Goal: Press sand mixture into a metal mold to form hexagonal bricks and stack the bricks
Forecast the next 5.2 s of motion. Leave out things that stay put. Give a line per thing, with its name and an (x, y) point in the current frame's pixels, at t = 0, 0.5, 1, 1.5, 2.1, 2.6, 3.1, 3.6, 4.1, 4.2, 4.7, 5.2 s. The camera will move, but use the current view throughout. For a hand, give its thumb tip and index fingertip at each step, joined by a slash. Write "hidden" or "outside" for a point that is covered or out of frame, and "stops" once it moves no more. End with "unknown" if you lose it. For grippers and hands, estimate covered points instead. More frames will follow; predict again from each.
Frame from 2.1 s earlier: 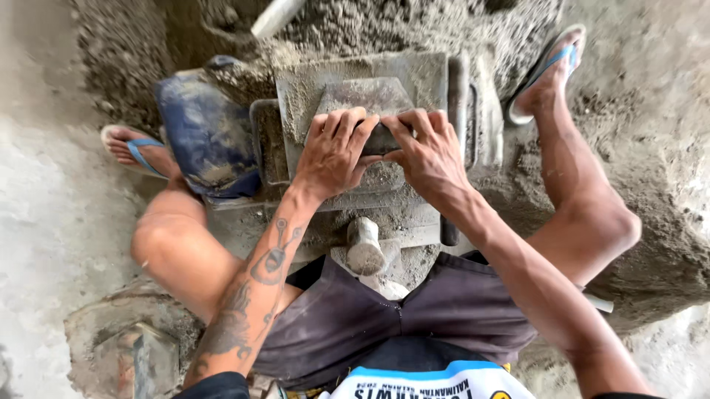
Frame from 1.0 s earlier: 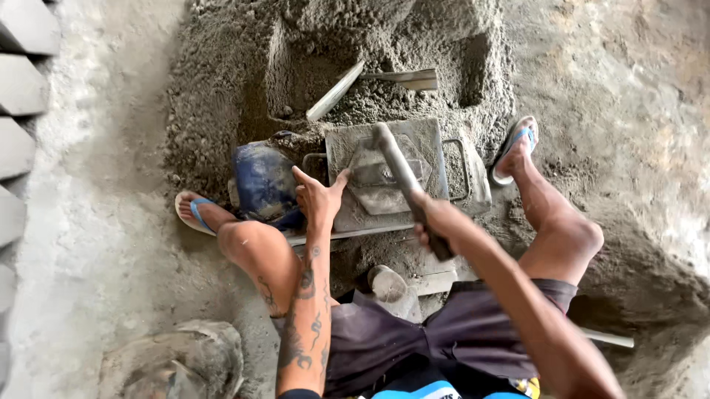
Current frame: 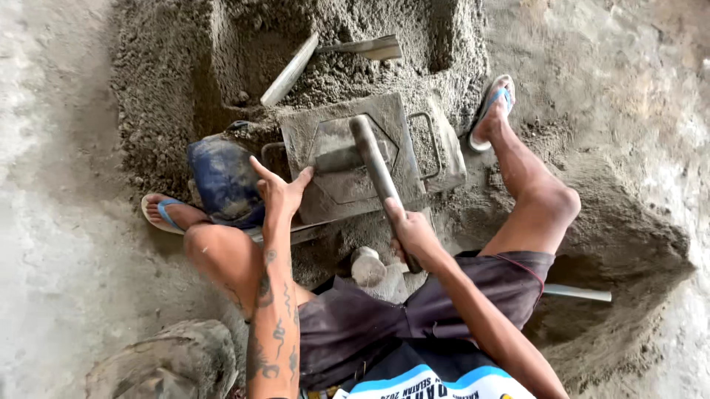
square metal mold with hexagonal cavity and side handles: (352, 158) (352, 158) (352, 158) (352, 158) (343, 163) (356, 172) (375, 266) (371, 253) (368, 252) (364, 248) stops
gray hexagonal press lid with thick handle: (352, 158) (352, 158) (352, 158) (352, 158) (352, 158) (359, 172) (378, 271) (381, 279) (381, 279) (381, 279) (377, 273) (338, 249)
thick metal rod: (385, 192) (379, 164) (374, 196) (453, 179) (448, 150) (457, 153) stops
left hand: (310, 174)/(252, 159) (266, 155)/(273, 175) (279, 154)/(267, 168) (310, 163)/(259, 165) (300, 161)/(258, 164) (267, 173)/(286, 200) (290, 261)/(306, 288) (305, 254)/(319, 276) (311, 242)/(304, 250) (326, 235)/(318, 236) (385, 288)/(374, 259) (343, 257)/(331, 232)
right hand: (391, 203)/(393, 236) (387, 187)/(384, 222) (379, 204)/(386, 237) (459, 178)/(450, 217) (445, 176)/(457, 197) (412, 120)/(411, 132) (429, 212)/(431, 219) (419, 224)/(421, 233) (410, 223)/(413, 221) (408, 220)/(407, 212) (389, 285)/(377, 258) (355, 257)/(340, 232)

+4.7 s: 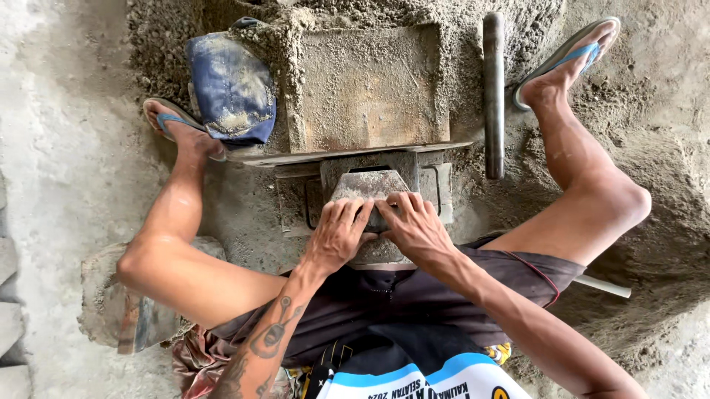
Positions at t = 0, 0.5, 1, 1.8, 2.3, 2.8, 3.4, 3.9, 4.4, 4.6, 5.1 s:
gray hexagonal press lid with thick handle: (374, 218) (332, 182) (217, 80) (234, 79) stops
freshly molded hexagonal brick: (379, 224) (379, 224) (379, 224) (377, 200) (382, 210) (47, 136) hidden hidden hidden hidden hidden
thin flat hexagonal plate: hidden (385, 234) (385, 234) (378, 201) (381, 208) (4, 123) hidden hidden hidden hidden hidden
left hand: (378, 235)/(372, 201) (333, 190)/(325, 160) (246, 83)/(211, 76) (301, 182)/(325, 182) unknown
right hand: (384, 233)/(375, 201) (349, 194)/(336, 163) (254, 76)/(215, 64) (450, 172)/(441, 173) (435, 176)/(409, 188) (232, 78)/(244, 29) unknown

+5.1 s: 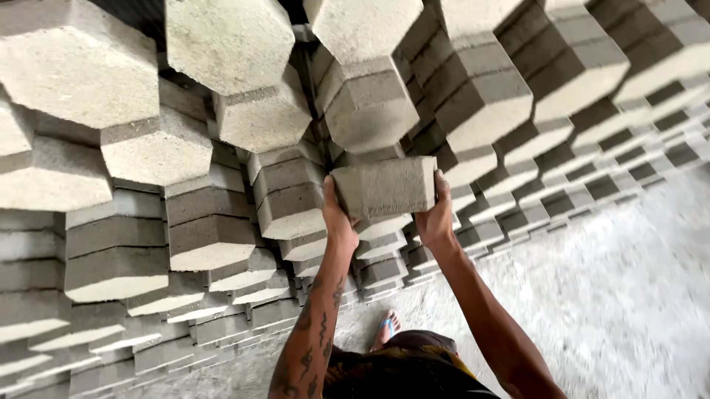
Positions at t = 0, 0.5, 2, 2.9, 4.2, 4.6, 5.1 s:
freshly molded hexagonal brick: (384, 188) (382, 138) (380, 138) hidden hidden hidden hidden
thin flat hexagonal plate: (343, 247) (389, 164) (387, 177) outside outside outside outside
left hand: (330, 171)/(340, 177) (333, 140)/(333, 161) (334, 161)/(337, 173) outside outside outside outside
right hand: (437, 168)/(421, 163) (437, 105)/(421, 140) (439, 140)/(423, 152) outside outside outside outside

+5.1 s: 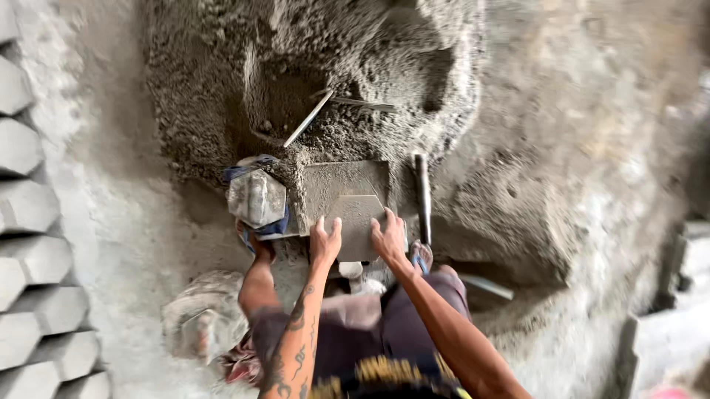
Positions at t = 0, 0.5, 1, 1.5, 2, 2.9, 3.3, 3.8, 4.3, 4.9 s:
square metal mold with hexagonal cavity and side handles: (353, 259) (353, 259) (353, 259) (350, 251) (356, 250) (352, 237) (351, 204) stops
thin flat hexagonal plate: (357, 226) (349, 196) (350, 208) (350, 208) (350, 208) (350, 208) (350, 208) (350, 208) hidden hidden
pale flat scraper board: (308, 119) (308, 119) (308, 119) (308, 119) (308, 119) (308, 119) (308, 119) (315, 117) (315, 25) (319, 91)
darker flat scraper board: (364, 104) (364, 104) (364, 104) (364, 104) (364, 104) (364, 104) (364, 104) (369, 106) (379, 96) (389, 87)
left hand: (338, 217)/(324, 216) (348, 214)/(331, 192) (345, 238)/(325, 229) (324, 243)/(312, 240) (313, 240)/(307, 246) (288, 223)/(295, 230) (288, 189)/(295, 195) (317, 129)/(304, 117) (305, 30)/(301, 33) (326, 106)/(328, 105)
right hand: (372, 222)/(385, 208) (358, 212)/(364, 191) (364, 243)/(368, 232) (378, 241)/(388, 234) (395, 226)/(400, 227) (412, 213)/(404, 220) (411, 179)/(403, 184) (374, 115)/(376, 101) unknown

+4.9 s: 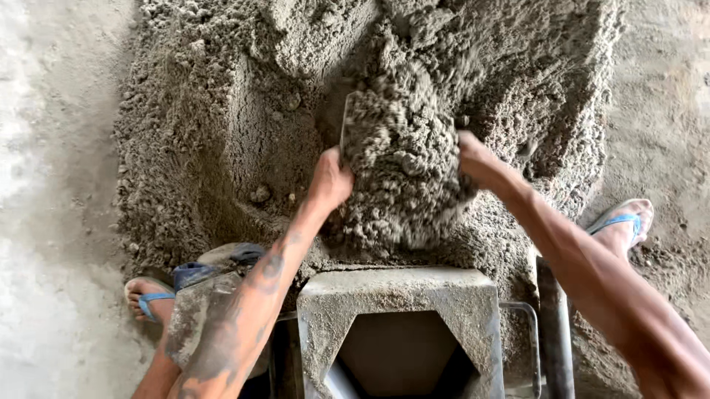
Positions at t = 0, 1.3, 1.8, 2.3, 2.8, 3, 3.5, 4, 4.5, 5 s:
pale flat scraper board: (346, 139) (346, 321) (301, 373) (308, 383) (382, 366) (329, 387) (373, 383) (376, 365) (295, 271) (342, 194)
darker flat scraper board: (457, 139) (455, 311) (423, 372) (377, 247) (445, 327) (411, 321) (430, 371) outside (415, 257) (402, 197)
left hand: (355, 163)/(359, 163) (346, 350)/(333, 336) outside/(310, 391) outside/(315, 398) outside/(362, 370) outside outside/(372, 387) outside/(359, 368) (293, 310)/(288, 278) (326, 220)/(324, 200)
right hand: (464, 158)/(458, 150) (486, 348)/(472, 331) (467, 339)/(440, 330) (417, 257)/(409, 248) (490, 387)/(469, 363) (461, 345)/(438, 331) outside outside (453, 262)/(456, 280) (435, 211)/(427, 202)

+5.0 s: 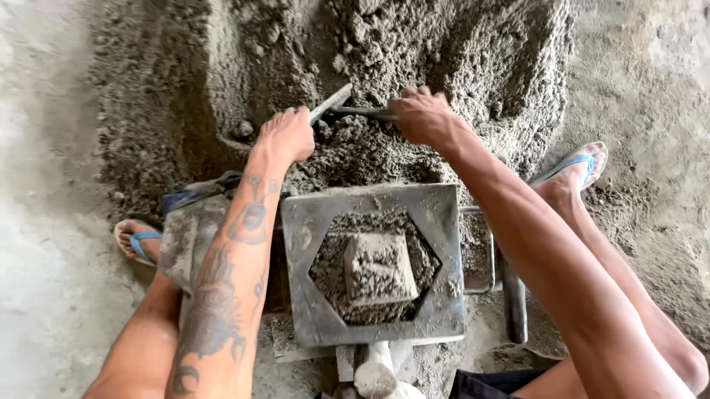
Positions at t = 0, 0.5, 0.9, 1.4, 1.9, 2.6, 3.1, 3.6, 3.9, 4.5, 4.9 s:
thick metal rod: (511, 272) (511, 272) (511, 272) (511, 272) (511, 272) (511, 272) (512, 246) (438, 362) outside (365, 310) (412, 320)
pale flat scraper board: (319, 111) (304, 116) stops
darker flat scraper board: (375, 112) (397, 119) stops
hexagonal press lid with rusty red handle: outside outside outside outside (273, 351) (380, 263) (385, 262) (376, 259) (367, 278) (369, 270) (370, 277)
left hand: (306, 136)/(303, 120) (14, 387)/(19, 360) outside outside (290, 336)/(253, 318) (384, 268)/(379, 258) (401, 273)/(387, 245) (400, 275)/(378, 243) (353, 314)/(321, 217) (351, 308)/(323, 213) (348, 317)/(323, 217)
right hand: (405, 124)/(398, 118) (205, 272)/(192, 238) outside outside (273, 341)/(297, 341) (415, 243)/(419, 264) (500, 295)/(521, 286) outside outside (373, 321)/(372, 352) (411, 319)/(409, 349)

